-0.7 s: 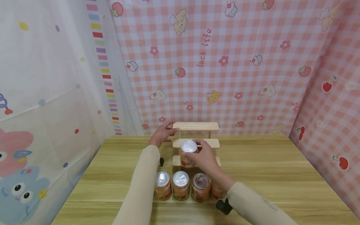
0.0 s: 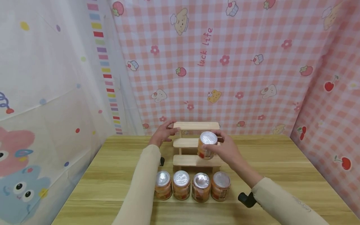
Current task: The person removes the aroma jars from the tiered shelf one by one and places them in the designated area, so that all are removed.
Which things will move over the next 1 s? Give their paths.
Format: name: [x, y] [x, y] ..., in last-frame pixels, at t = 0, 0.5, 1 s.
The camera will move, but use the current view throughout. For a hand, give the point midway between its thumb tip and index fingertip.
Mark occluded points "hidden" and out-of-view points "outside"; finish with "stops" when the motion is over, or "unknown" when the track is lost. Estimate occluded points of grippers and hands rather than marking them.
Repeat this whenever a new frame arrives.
orange aroma jar with silver lid: [207, 145] [226, 147] [240, 164]
right hand: [204, 138] [223, 140] [236, 156]

